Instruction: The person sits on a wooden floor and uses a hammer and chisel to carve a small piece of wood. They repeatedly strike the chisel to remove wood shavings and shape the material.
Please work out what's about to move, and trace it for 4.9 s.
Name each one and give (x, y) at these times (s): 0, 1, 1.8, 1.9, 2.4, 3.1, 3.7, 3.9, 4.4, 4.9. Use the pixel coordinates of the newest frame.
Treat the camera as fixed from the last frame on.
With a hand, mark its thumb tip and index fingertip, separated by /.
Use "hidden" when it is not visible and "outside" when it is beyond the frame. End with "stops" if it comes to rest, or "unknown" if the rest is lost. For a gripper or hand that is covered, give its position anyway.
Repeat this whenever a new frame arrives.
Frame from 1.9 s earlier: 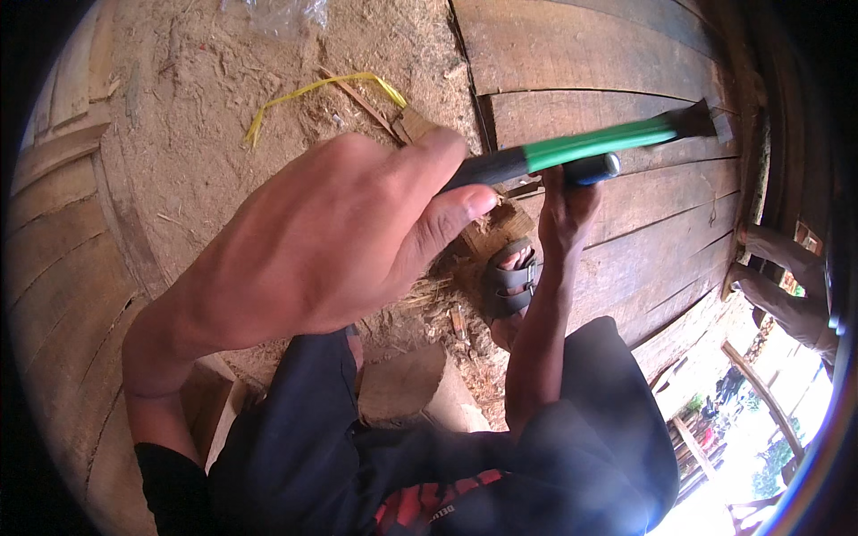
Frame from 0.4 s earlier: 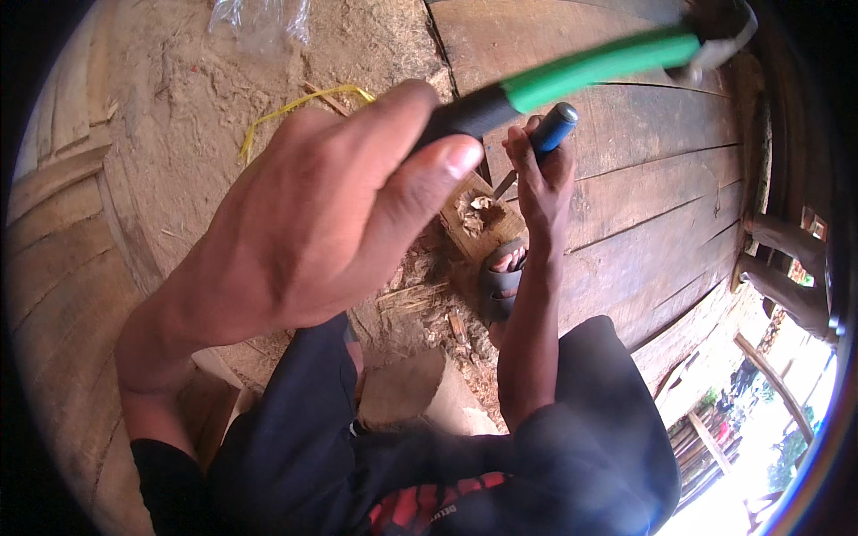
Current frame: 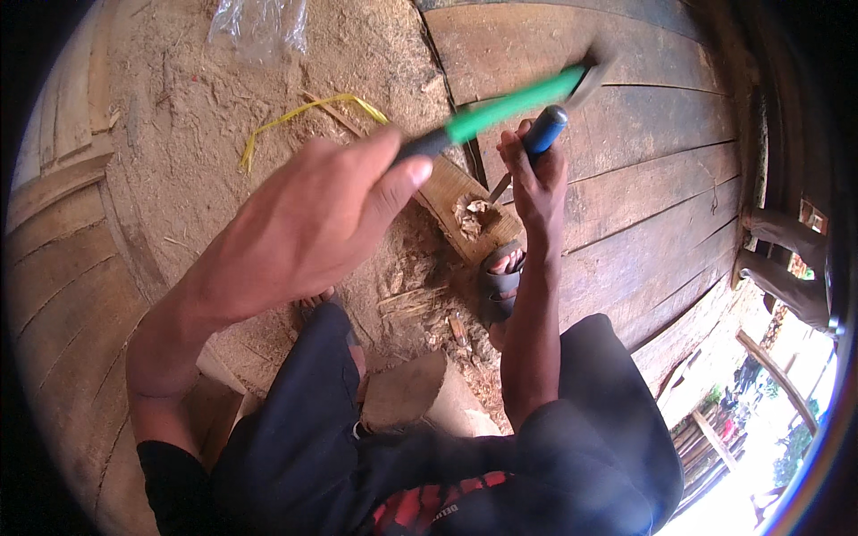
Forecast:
green-handled claw hammer: (476, 121) (516, 49) (512, 104) (527, 52) (509, 150) (386, 216) (381, 196) (380, 192) (515, 225) (525, 206)
blue-handled chisel: (526, 153) (533, 155) (533, 151) (530, 151) (535, 163) (554, 223) (557, 211) (549, 209) (535, 183) (545, 191)
left hand: (425, 164)/(390, 173) (446, 137)/(407, 150) (452, 140)/(453, 84) (456, 131)/(453, 77) (452, 195)/(456, 136) (377, 262)/(368, 247) (362, 244)/(358, 237) (360, 240)/(357, 227) (434, 285)/(427, 225) (463, 262)/(450, 221)
right hand: (508, 137)/(516, 142) (516, 134)/(523, 137) (511, 139)/(518, 143) (511, 139)/(520, 144) (516, 146)/(524, 151) (572, 204)/(573, 209) (563, 196)/(566, 195) (547, 194)/(552, 192) (523, 167)/(531, 172) (532, 170)/(533, 175)

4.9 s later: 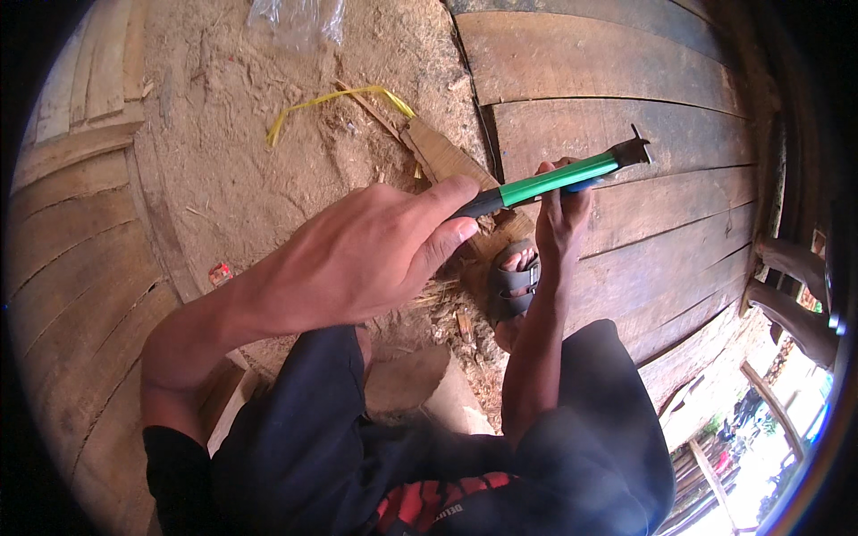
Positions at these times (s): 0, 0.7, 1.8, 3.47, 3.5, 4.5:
green-handled claw hammer: (530, 188) (544, 202) (386, 203) (297, 194) (297, 194) (284, 191)
blue-handled chisel: (555, 189) (546, 190) (550, 229) (412, 185) (412, 185) (420, 177)
left hand: (469, 233)/(460, 199) (461, 255)/(457, 218) (368, 240)/(366, 250) (286, 225)/(301, 228) (286, 225)/(302, 228) (269, 235)/(290, 228)
right hand: (543, 168)/(544, 173) (536, 180)/(541, 177) (554, 204)/(550, 220) (372, 167)/(393, 173) (373, 167)/(393, 174) (382, 154)/(399, 166)

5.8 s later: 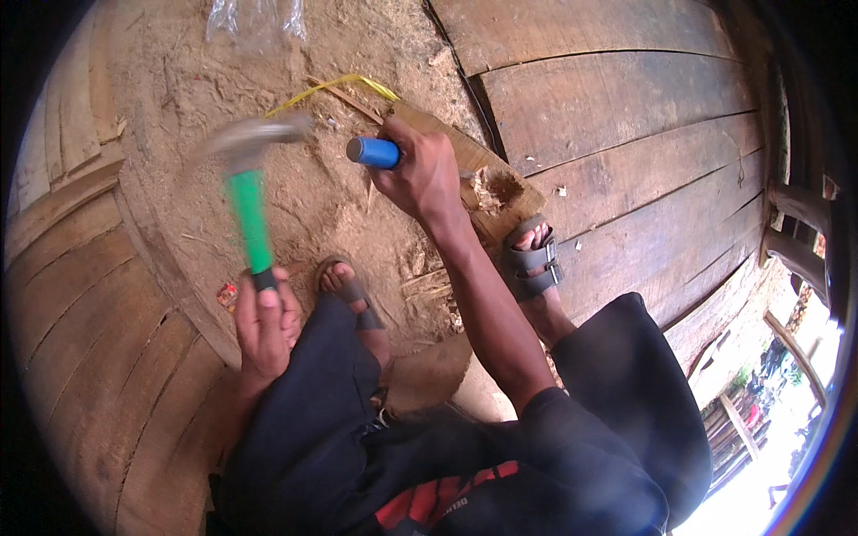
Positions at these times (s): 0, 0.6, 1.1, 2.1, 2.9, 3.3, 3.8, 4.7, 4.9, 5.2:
green-handled claw hammer: (253, 234) (290, 210) (247, 213) (231, 223) (274, 263) (304, 252) (276, 260) (279, 246) (300, 248) (276, 240)
blue-handled chisel: (406, 158) (400, 152) (396, 152) (397, 177) (396, 187) (397, 183) (397, 180) (395, 176) stops
left hand: (276, 285)/(291, 274) (272, 260)/(288, 252) (266, 260)/(284, 251) (239, 268)/(265, 257) (278, 290)/(299, 281) (288, 274)/(314, 280) (271, 280)/(301, 287) (266, 267)/(296, 274) (276, 267)/(307, 273) (266, 263)/(292, 273)
right hand: (369, 150)/(385, 149) (372, 151)/(383, 144) (367, 151)/(377, 142) (359, 168)/(379, 168) (365, 193)/(374, 183) (368, 183)/(376, 177) (363, 183)/(375, 178) (360, 180)/(373, 173) stops

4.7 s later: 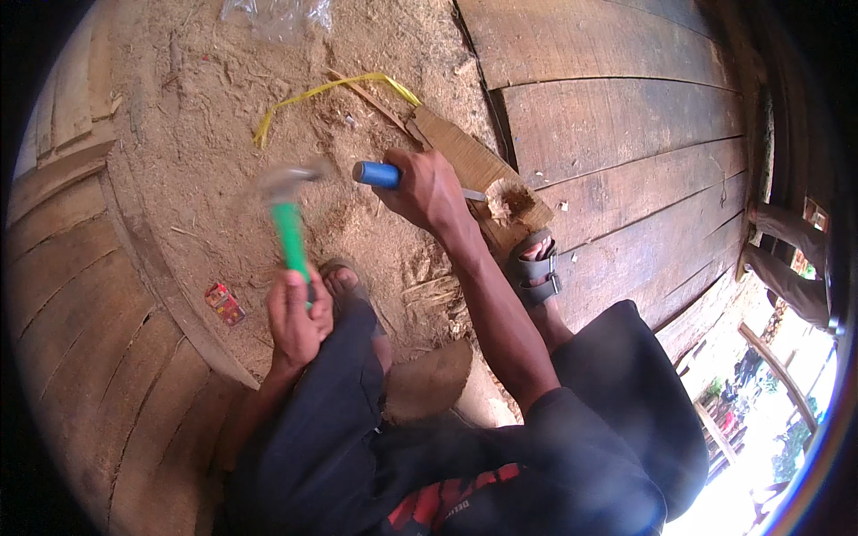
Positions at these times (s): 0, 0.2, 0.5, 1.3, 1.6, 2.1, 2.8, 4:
green-handled claw hammer: (291, 247) (315, 249) (287, 240) (255, 234) (260, 238) (255, 257) (325, 282) (329, 273)
blue-handled chisel: (412, 181) (411, 180) (416, 176) (413, 181) (420, 187) (418, 220) (423, 211) (424, 207)
left hand: (277, 269)/(307, 277) (289, 270)/(319, 277) (276, 265)/(302, 276) (256, 256)/(288, 266) (278, 255)/(306, 267) (253, 283)/(285, 283) (318, 303)/(332, 306) (320, 297)/(332, 304)
right hand: (376, 182)/(390, 176) (378, 180)/(390, 174) (381, 178)/(391, 172) (380, 180)/(391, 175) (386, 187)/(401, 182) (389, 227)/(394, 215) (394, 222)/(403, 213) (393, 214)/(403, 207)

